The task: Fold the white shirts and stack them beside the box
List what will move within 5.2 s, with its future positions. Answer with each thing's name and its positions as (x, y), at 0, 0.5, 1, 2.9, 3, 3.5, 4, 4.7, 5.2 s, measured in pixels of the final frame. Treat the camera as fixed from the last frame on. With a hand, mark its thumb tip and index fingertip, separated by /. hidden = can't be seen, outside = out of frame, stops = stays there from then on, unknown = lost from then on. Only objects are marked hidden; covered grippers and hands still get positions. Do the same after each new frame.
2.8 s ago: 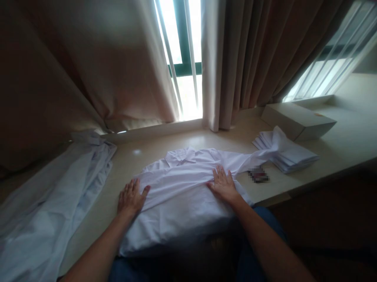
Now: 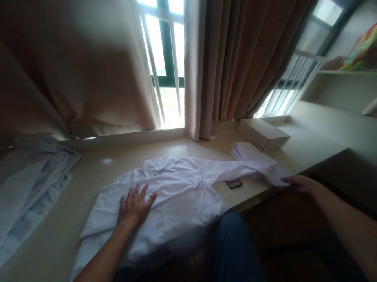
white long-sleeved shirt: (168, 208) (168, 207) (168, 208) (158, 214) (153, 216) (159, 213) (158, 212) (157, 209) (160, 207)
right hand: (290, 171)/(292, 173) (293, 143)/(295, 142) unknown

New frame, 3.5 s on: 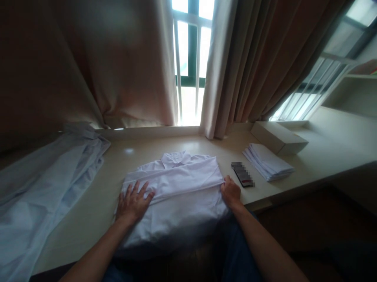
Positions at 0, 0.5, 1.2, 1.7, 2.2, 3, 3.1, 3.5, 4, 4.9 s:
left hand: (152, 194)/(148, 183) (152, 194)/(147, 182) (153, 180)/(146, 176) (152, 170)/(145, 163) (168, 166)/(163, 158) (169, 167)/(164, 158) (169, 167)/(164, 158) (172, 168)/(167, 158) (160, 188)/(154, 177) (153, 184)/(145, 175)
right hand: (226, 183)/(225, 181) (209, 170)/(213, 162) unknown

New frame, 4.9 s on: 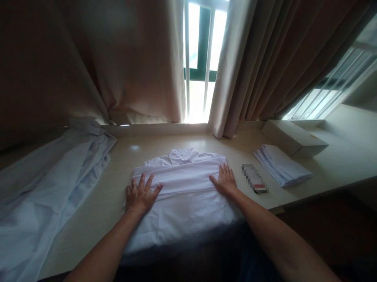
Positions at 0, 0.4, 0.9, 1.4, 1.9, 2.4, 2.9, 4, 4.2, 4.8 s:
white long-sleeved shirt: (183, 200) (184, 197) (185, 196) (185, 195) (185, 195) (183, 196) (183, 197) (185, 178) stops
right hand: (211, 176)/(222, 165) (207, 167)/(216, 157) unknown

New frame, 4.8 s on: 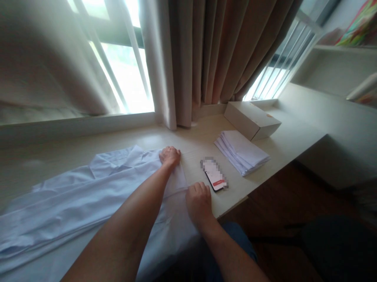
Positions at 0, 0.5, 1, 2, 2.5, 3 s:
white long-sleeved shirt: (103, 208) (94, 252) outside (62, 270) (59, 266) (86, 266)
left hand: (180, 149)/(176, 152) (22, 231)/(8, 225) outside outside outside outside
right hand: (192, 191)/(191, 193) (182, 200)/(183, 195) (6, 239)/(22, 231) (6, 195)/(14, 188) (110, 249)/(104, 233) (192, 241)/(196, 223)

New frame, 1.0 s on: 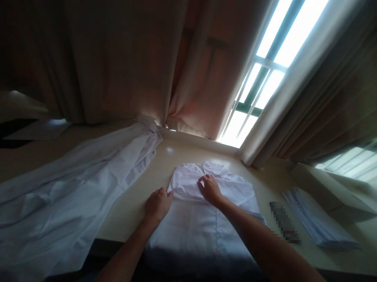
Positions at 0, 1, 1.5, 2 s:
white long-sleeved shirt: (203, 215) (200, 212) (206, 208) (216, 218)
left hand: (172, 191)/(167, 194) (168, 192)/(165, 194) (170, 189)/(165, 192) (169, 205)/(160, 202)
right hand: (199, 182)/(199, 182) (187, 163)/(187, 161) (228, 217)/(227, 206) (274, 256)/(278, 244)

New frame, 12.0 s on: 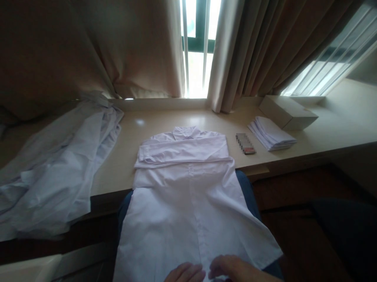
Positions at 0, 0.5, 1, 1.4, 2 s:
white long-sleeved shirt: (188, 196) (188, 197) (187, 186) (190, 164) (193, 149)
right hand: outside/(210, 275) (263, 265)/(249, 252) (268, 228)/(263, 221) (250, 148)/(248, 152) (215, 117)/(216, 121)

